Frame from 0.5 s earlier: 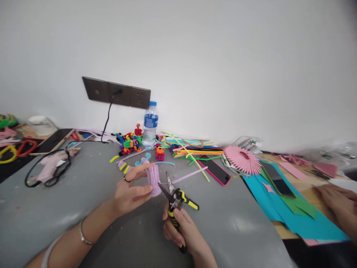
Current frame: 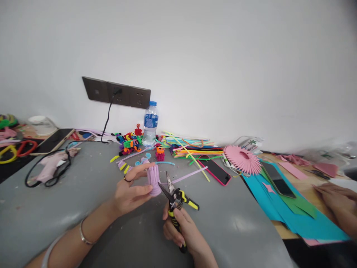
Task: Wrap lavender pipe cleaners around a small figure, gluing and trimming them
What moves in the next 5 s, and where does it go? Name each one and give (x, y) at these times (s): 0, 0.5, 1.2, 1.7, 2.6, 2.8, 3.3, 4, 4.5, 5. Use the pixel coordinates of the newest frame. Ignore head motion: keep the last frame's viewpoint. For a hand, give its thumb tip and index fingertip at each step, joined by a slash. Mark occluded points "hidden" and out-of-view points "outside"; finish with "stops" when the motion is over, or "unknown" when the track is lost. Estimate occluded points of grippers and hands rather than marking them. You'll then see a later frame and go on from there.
lavender pipe cleaner figure: (154, 180) (154, 180) (154, 180) (154, 180) (151, 169) (146, 164) (127, 154) (144, 165) (143, 168) (141, 169)
black and yellow shears: (176, 201) (176, 201) (176, 201) (176, 201) (198, 197) (198, 188) (194, 183) stops
left hand: (150, 192)/(156, 192) (149, 191)/(155, 192) (149, 191)/(156, 191) (149, 191)/(156, 192) (149, 178)/(145, 166) (146, 172)/(139, 159) (121, 149)/(129, 151) (141, 157)/(148, 161) (143, 159)/(152, 166) (137, 161)/(150, 167)
right hand: (176, 208)/(165, 219) (175, 207)/(165, 218) (175, 207)/(165, 218) (175, 208)/(164, 219) (194, 201)/(198, 213) (196, 190)/(203, 200) (195, 186)/(200, 192) (144, 173)/(147, 159) (147, 173)/(151, 173) (151, 167)/(153, 170)

